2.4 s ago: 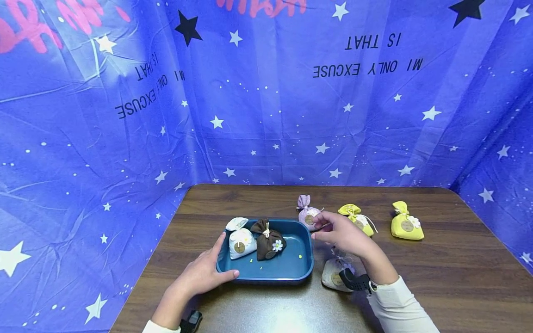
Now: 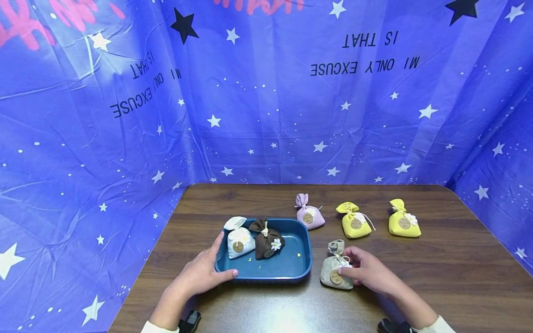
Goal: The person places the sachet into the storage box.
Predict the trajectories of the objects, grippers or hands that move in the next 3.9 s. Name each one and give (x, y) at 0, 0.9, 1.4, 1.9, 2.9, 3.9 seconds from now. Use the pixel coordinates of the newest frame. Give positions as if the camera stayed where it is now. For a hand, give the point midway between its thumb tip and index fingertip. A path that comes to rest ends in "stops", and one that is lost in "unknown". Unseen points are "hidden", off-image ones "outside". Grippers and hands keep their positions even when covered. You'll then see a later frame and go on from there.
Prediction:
grey sachet: (336, 271) (335, 270) (335, 269) (334, 269) (326, 249) (317, 233)
right hand: (339, 267) (340, 264) (338, 268) (337, 266) (329, 247) (322, 232)

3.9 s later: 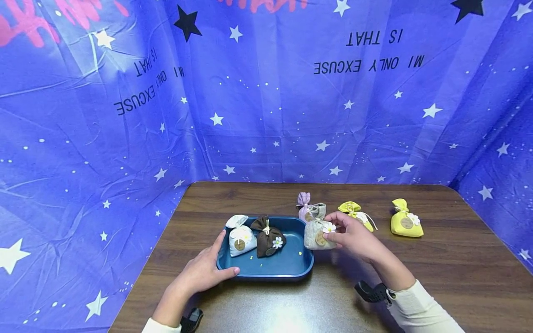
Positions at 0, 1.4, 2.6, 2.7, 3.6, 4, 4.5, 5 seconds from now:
grey sachet: (319, 232) (295, 227) (286, 230) (285, 230) (293, 240) stops
right hand: (324, 231) (299, 224) (288, 228) (288, 228) (301, 227) (323, 221) (359, 213) (395, 214)

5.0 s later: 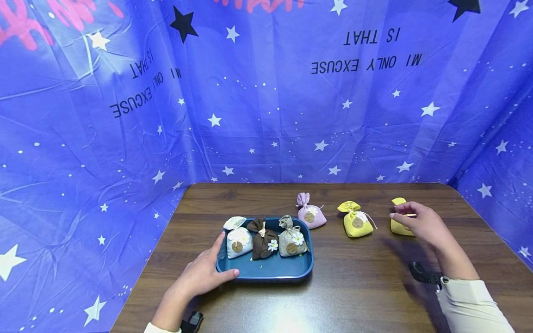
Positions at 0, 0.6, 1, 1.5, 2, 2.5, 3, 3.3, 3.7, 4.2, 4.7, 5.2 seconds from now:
yellow sachet: (403, 221) (403, 221) (406, 221) (405, 221) (405, 221) (405, 221) (404, 219) (402, 218) (396, 216) (390, 218) (385, 218) (377, 218)
right hand: (395, 213) (418, 214) (416, 216) (414, 216) (411, 218) (411, 219) (410, 217) (406, 214) (401, 213) (395, 215) (390, 215) (382, 215)

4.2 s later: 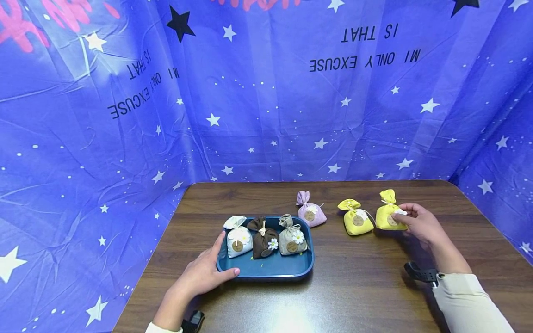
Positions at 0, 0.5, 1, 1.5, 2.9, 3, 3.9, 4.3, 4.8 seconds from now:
yellow sachet: (390, 216) (385, 216) (377, 216) (365, 215) (330, 217) (326, 217) (303, 225) (291, 230) (277, 234)
right hand: (396, 212) (390, 213) (382, 213) (371, 210) (335, 214) (332, 214) (307, 222) (295, 226) (280, 231)

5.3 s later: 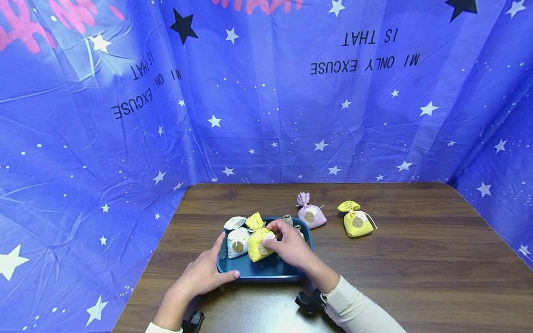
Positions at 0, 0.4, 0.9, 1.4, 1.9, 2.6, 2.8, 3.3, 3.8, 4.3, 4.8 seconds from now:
yellow sachet: (261, 242) (251, 247) (242, 253) (237, 257) stops
right hand: (264, 238) (254, 244) (245, 250) (242, 255) (245, 255) (278, 233) (294, 228) (335, 216) (364, 213) (361, 215) (357, 216)

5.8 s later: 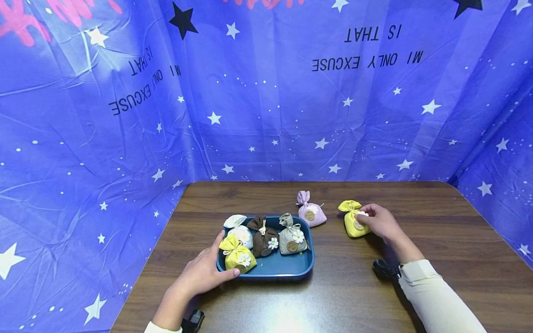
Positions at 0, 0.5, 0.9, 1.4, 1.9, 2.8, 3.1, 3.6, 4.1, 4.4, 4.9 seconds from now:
yellow sachet: (356, 222) (356, 222) (355, 223) (354, 223) (353, 221) (348, 221) (345, 220) (339, 221) (334, 221) (329, 222) (319, 223)
right hand: (359, 215) (358, 216) (356, 218) (356, 218) (356, 216) (349, 213) (347, 213) (341, 214) (334, 212) (329, 212) (319, 214)

